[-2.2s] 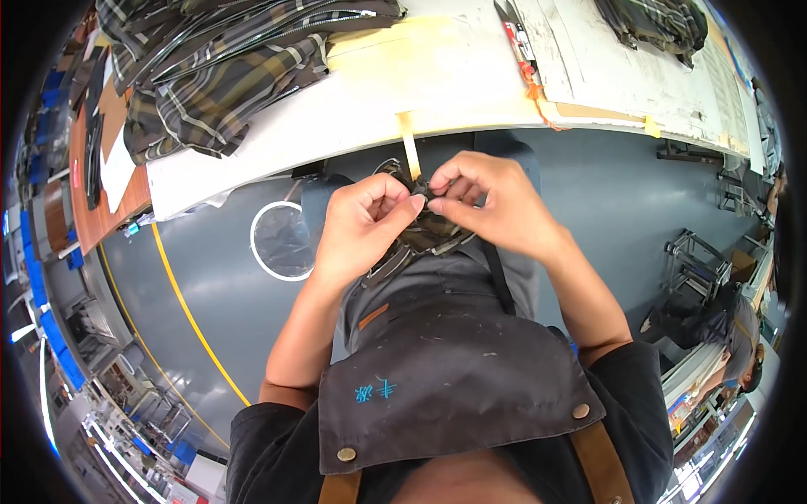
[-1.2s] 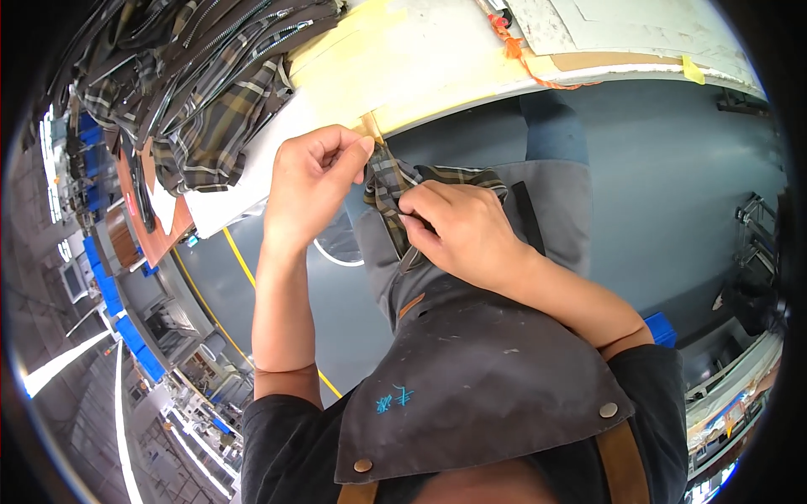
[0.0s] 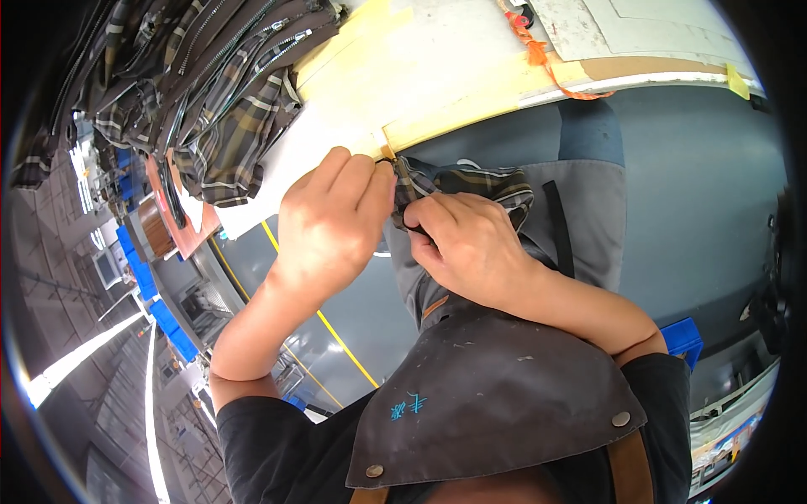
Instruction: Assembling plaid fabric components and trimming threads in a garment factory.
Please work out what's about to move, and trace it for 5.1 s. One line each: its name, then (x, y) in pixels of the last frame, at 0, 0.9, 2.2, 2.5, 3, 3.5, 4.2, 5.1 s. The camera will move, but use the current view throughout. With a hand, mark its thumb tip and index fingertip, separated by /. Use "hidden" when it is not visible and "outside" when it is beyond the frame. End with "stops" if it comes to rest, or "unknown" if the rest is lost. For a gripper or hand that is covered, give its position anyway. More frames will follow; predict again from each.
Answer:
plaid fabric piece with zipper: (460, 184) (447, 192) (428, 245) (433, 240) (435, 240) (438, 235) (439, 229) (435, 226)
left hand: (376, 189)/(383, 170) (386, 191)/(384, 192) (413, 202)/(418, 204) (418, 200)/(418, 198) (416, 192)/(416, 188) (410, 178)/(412, 175) stops
right hand: (422, 234)/(426, 224) (429, 242)/(429, 234) (436, 200)/(443, 196) (437, 199)/(439, 196) (436, 185)/(435, 173) (437, 180)/(436, 171) (434, 173)/(433, 164) (429, 169)/(432, 164)

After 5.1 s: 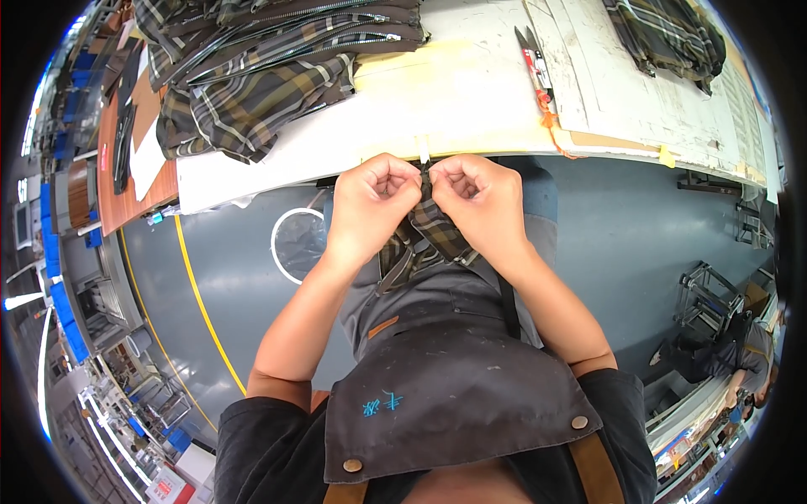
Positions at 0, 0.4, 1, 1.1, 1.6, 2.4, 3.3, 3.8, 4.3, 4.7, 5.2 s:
left hand: (415, 184)/(416, 182) (413, 181)/(417, 181) (416, 166)/(414, 170) (413, 171)/(413, 175) (417, 173)/(416, 177) (420, 191)/(421, 185) (423, 191)/(423, 189) (418, 192)/(422, 190) (417, 178)/(423, 187) (425, 182)/(427, 188) (426, 181)/(426, 185)
right hand: (434, 184)/(439, 181) (432, 187)/(437, 179) (444, 178)/(441, 164) (442, 179)/(438, 165) (443, 180)/(445, 169) (449, 186)/(452, 177) (448, 189)/(447, 180) (447, 203)/(455, 191) (439, 191)/(444, 176) (444, 190)/(452, 184) (440, 199)/(445, 191)

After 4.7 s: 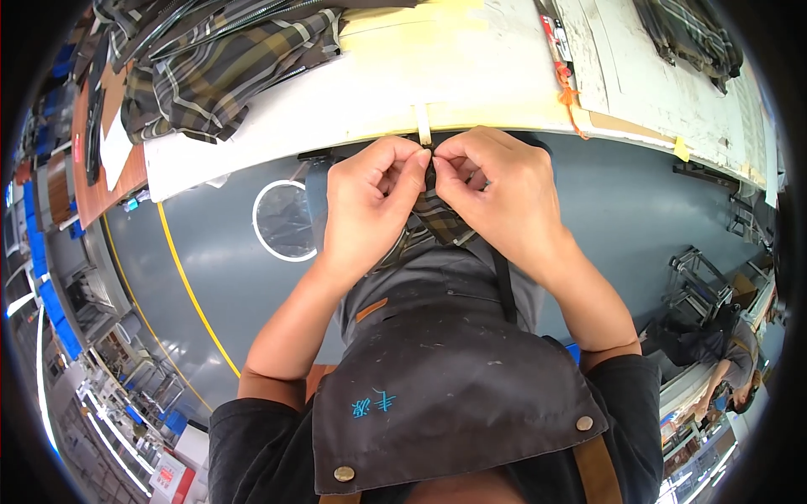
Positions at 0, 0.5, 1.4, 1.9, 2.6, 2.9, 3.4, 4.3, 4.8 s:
plaid fabric piece with zipper: (431, 219) (429, 217) (428, 213) (441, 208) (507, 332) (566, 355) (586, 370) (572, 345) (565, 334)
left hand: (421, 157)/(423, 164) (423, 156)/(422, 160) (413, 168)/(415, 165) (427, 236)/(428, 239) (480, 297)/(475, 294) (549, 319)/(543, 308) (591, 318)/(625, 335) (578, 322)/(613, 280) (568, 331)/(602, 270)
right hand: (444, 168)/(453, 161) (438, 177)/(444, 168) (441, 182)/(451, 161) (455, 247)/(463, 238) (522, 298)/(533, 288) (593, 309)/(587, 304) (638, 289)/(629, 281) (612, 300)/(596, 293) (599, 297)/(587, 300)

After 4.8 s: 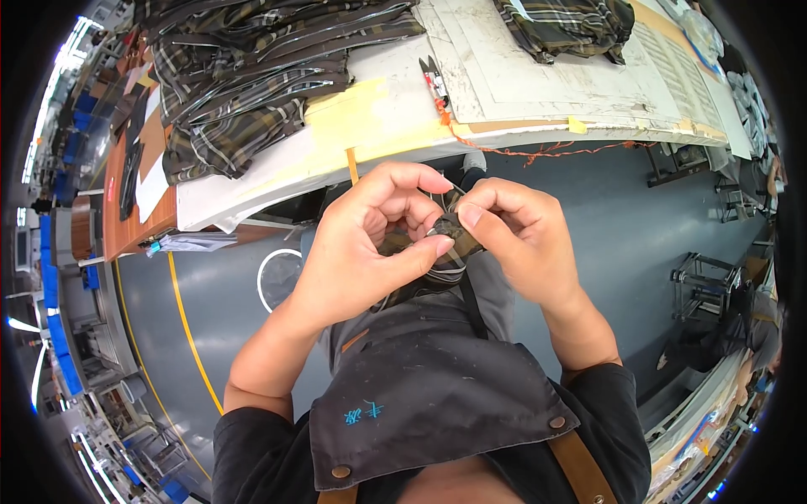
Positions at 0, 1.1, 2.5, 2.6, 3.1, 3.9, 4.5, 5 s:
plaid fabric piece with zipper: (445, 252) (444, 244) (439, 218) (440, 217) (434, 220) (432, 221) (423, 226) (409, 268)
left hand: (444, 246)/(440, 185) (417, 231)/(418, 215) (437, 253)/(430, 242) (439, 250)/(429, 243) (435, 258)/(430, 248) (427, 266)/(430, 250) (423, 268)/(425, 249) (407, 246)/(407, 235)
right hand: (465, 217)/(461, 226) (443, 209)/(445, 231) (464, 245)/(468, 231) (460, 246)/(469, 236) (467, 228)/(469, 221) (469, 222)/(465, 214) (449, 239)/(445, 227) (431, 232)/(426, 217)

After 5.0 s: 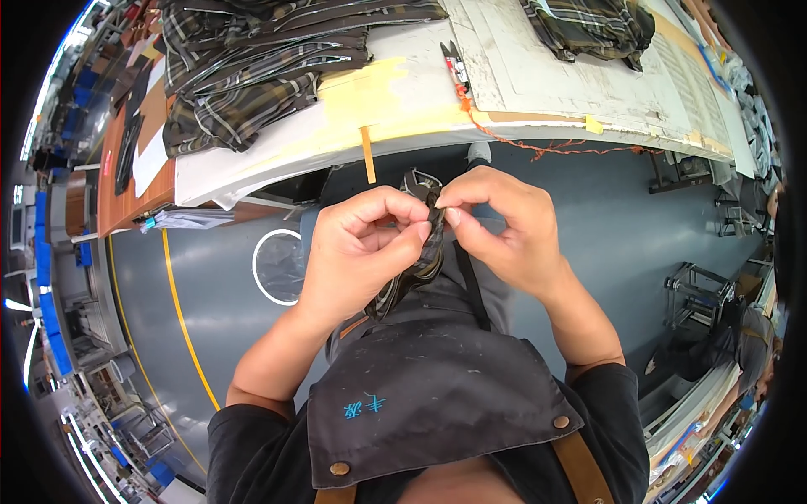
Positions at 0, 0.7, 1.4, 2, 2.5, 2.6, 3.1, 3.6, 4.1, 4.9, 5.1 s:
plaid fabric piece with zipper: (426, 252) (505, 243) (494, 278) (413, 260) (396, 248) (395, 247) (398, 236) (394, 230) (387, 223) (401, 206) (404, 207)
left hand: (425, 229)/(426, 218) (501, 215)/(495, 200) (475, 257)/(474, 247) (389, 240)/(411, 230) (371, 220)/(400, 222) (370, 218)/(399, 221) (372, 204)/(394, 203) (375, 191)/(384, 193) (373, 178)/(383, 181) (389, 158)/(389, 182) (384, 160)/(385, 179)
right hand: (451, 217)/(448, 201) (534, 194)/(535, 183) (526, 237)/(526, 231) (423, 225)/(417, 218) (400, 214)/(394, 209) (402, 212)/(396, 207) (408, 193)/(406, 199) (408, 184)/(406, 190) (403, 181)/(404, 189) (403, 171)/(402, 171) (406, 175)/(406, 174)

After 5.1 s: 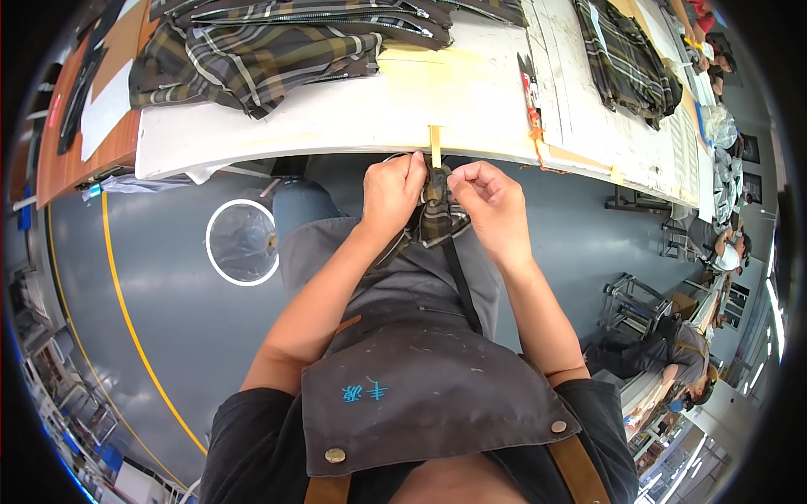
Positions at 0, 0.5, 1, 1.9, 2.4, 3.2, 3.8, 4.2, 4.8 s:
plaid fabric piece with zipper: (435, 214) (429, 209) (436, 221) (438, 222) (439, 221) (432, 212) (421, 224) (428, 235) (430, 230)
left hand: (417, 155)/(409, 174) (420, 162)/(431, 159) (427, 155)/(425, 151) (428, 162)/(423, 160) (430, 168)/(425, 174) (407, 163)/(406, 166) (425, 179)/(435, 178) (429, 175)/(440, 168) (425, 175)/(434, 166)
right hand: (451, 183)/(449, 181) (440, 214)/(449, 207) (443, 172)/(450, 170) (441, 171)/(443, 172) (441, 163)/(440, 170) (443, 163)/(444, 167) (435, 204)/(445, 208) (436, 207)/(446, 213) (443, 163)/(440, 170)

